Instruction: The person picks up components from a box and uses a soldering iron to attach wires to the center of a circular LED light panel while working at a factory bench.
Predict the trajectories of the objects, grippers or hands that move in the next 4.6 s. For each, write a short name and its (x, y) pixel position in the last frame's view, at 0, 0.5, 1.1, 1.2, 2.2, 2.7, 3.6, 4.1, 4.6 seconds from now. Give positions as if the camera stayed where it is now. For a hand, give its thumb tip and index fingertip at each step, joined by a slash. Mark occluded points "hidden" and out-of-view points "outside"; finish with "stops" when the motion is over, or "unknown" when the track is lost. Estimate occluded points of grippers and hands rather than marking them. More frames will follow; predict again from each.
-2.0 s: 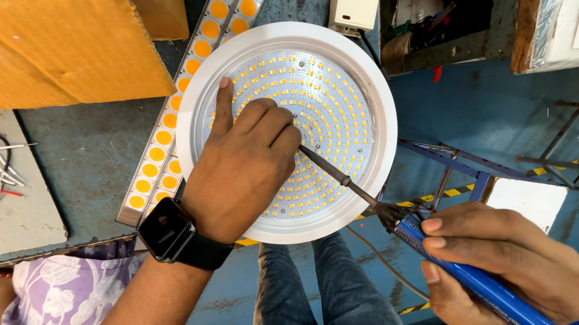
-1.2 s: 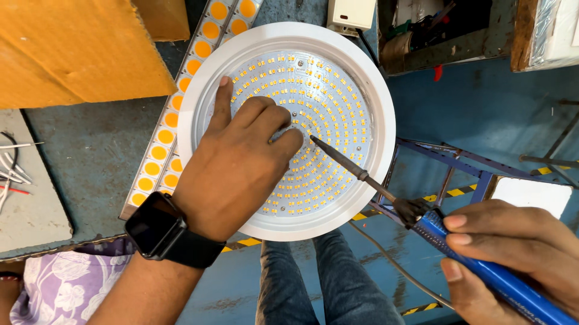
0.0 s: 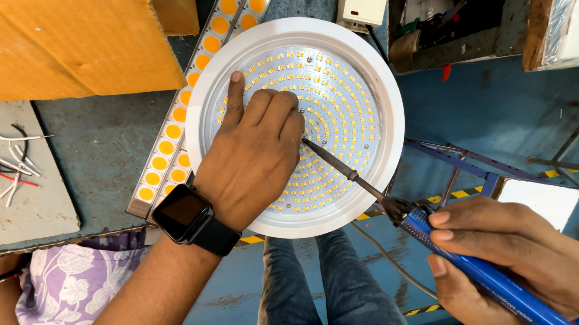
blue soldering iron: (420, 224) (422, 223) (576, 174) outside (471, 234) (543, 240) (471, 250) (443, 249) (430, 236)
round white LED panel: (295, 128) (296, 127) (286, 123) (280, 125) (281, 135) (292, 137) (300, 131) (301, 134) (306, 133)
left hand: (291, 140)/(292, 123) (291, 139)/(293, 121) (287, 139)/(286, 125) (286, 141)/(286, 125) (294, 146)/(290, 133) (299, 146)/(297, 134) (296, 143)/(295, 139) (297, 144)/(295, 142) (302, 144)/(299, 136)
right hand: (434, 247)/(443, 231) (441, 248)/(454, 232) outside outside (488, 249)/(502, 238) outside (493, 280)/(513, 261) (459, 270)/(474, 259) (439, 256)/(453, 245)

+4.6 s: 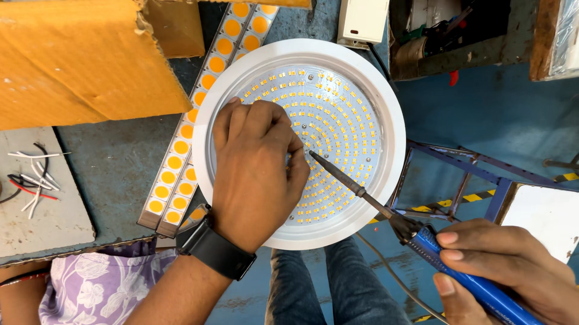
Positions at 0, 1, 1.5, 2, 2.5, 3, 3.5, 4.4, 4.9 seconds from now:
blue soldering iron: (425, 243) (419, 241) (410, 244) (417, 244) (405, 244) (430, 248) (409, 243) (474, 253) (451, 258)
left hand: (297, 155)/(293, 148) (297, 154)/(295, 146) (297, 154)/(295, 146) (296, 154)/(294, 146) (296, 153)/(294, 145) (297, 155)/(294, 147) (296, 155)/(294, 147) (293, 158)/(291, 152) (285, 174)/(282, 161)
right hand: (435, 263)/(448, 252) (431, 264)/(443, 250) (421, 265)/(431, 253) (426, 265)/(443, 261) (417, 266)/(427, 258) (440, 277)/(458, 264) (421, 268)/(434, 256) (491, 292)/(521, 276) (470, 295)/(495, 273)

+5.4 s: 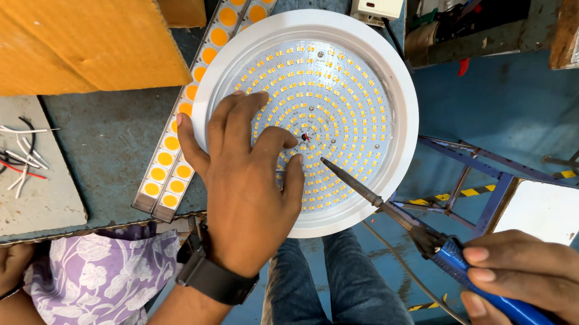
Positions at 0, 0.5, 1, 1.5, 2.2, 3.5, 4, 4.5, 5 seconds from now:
blue soldering iron: (445, 252) (442, 250) (424, 257) (414, 258) (401, 261) (395, 261) (419, 261) (433, 260) (459, 257)
short white wire piece: (294, 151) (291, 169) stops
left hand: (297, 163)/(291, 153) (286, 177)/(286, 172) (288, 172)/(279, 171) (294, 177)/(279, 177) (291, 178)/(278, 180) (290, 178)/(279, 178) (290, 177)/(280, 177) (293, 178)/(281, 173) (297, 175)/(278, 175)
right hand: (458, 284)/(481, 266) (458, 280)/(479, 263) (439, 288)/(458, 272) (431, 291)/(444, 274) (416, 293)/(422, 278) (409, 293)/(417, 281) (439, 294)/(451, 282) (450, 293)/(466, 280) (480, 289)/(506, 280)

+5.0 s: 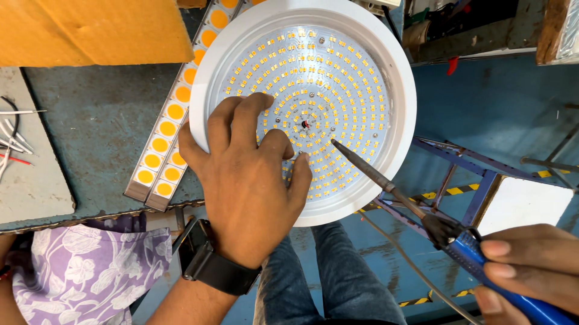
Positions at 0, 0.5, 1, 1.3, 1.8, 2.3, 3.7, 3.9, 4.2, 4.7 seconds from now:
blue soldering iron: (460, 244) (460, 244) (477, 245) (487, 247) (480, 252) (484, 250) outside hidden hidden hidden
round white LED panel: (303, 110) (300, 112) (298, 114) (299, 115) (305, 115) (304, 109) (296, 140) stops
short white wire piece: (296, 155) (293, 148) (296, 147) (296, 147) (284, 151) (293, 159) hidden hidden hidden hidden
left hand: (303, 162)/(284, 162) (302, 151)/(284, 155) (304, 147)/(284, 153) (304, 147)/(285, 154) (287, 163)/(289, 148) (286, 162)/(280, 160) outside outside outside outside
right hand: (480, 273)/(505, 264) (481, 274)/(504, 260) (503, 276)/(530, 265) (511, 280)/(536, 276) (502, 301)/(545, 281) (512, 295)/(544, 272) unknown

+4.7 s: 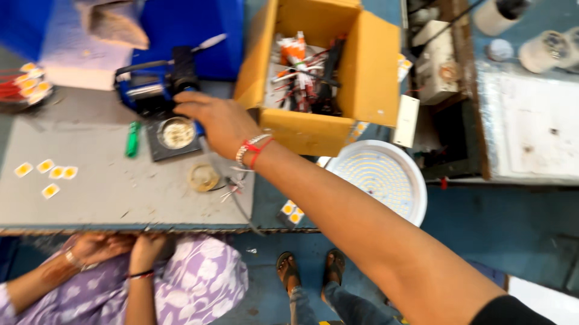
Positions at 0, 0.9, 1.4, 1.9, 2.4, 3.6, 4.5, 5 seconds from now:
blue soldering iron: (194, 113) hidden hidden (204, 95) stops
red-handled wire cutters: hidden hidden (479, 185) (481, 278) (425, 233) (401, 217) (429, 203) (548, 171)
short white wire piece: hidden hidden hidden hidden hidden (373, 202) (371, 193) (363, 228)
right hand: (192, 123)/(170, 106) (458, 186)/(462, 179) (478, 179)/(479, 175) (492, 274)/(471, 247) (437, 246)/(420, 202) (414, 219)/(398, 196) (431, 214)/(425, 181) (521, 176)/(557, 158)

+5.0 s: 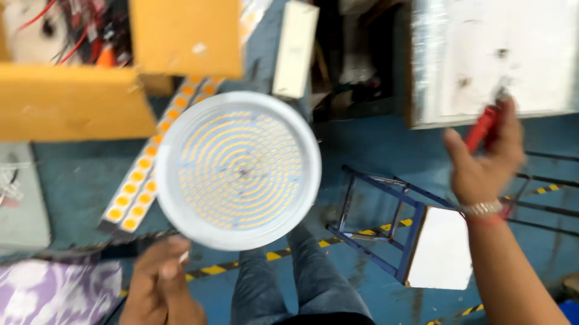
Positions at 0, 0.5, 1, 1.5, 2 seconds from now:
round white LED panel: (238, 171) (238, 171) (238, 171) (220, 176) (227, 187)
red-handled wire cutters: (487, 122) (503, 44) (524, 63) stops
short white wire piece: (184, 257) (344, 273) (501, 246) hidden hidden
left hand: (175, 267)/(180, 259) (346, 276)/(342, 273) (492, 247)/(486, 241) (261, 274)/(260, 253) (260, 285)/(251, 264)
right hand: (445, 136)/(499, 105) (496, 56)/(546, 15) (516, 243)/(508, 235) outside (362, 77)/(341, 54)

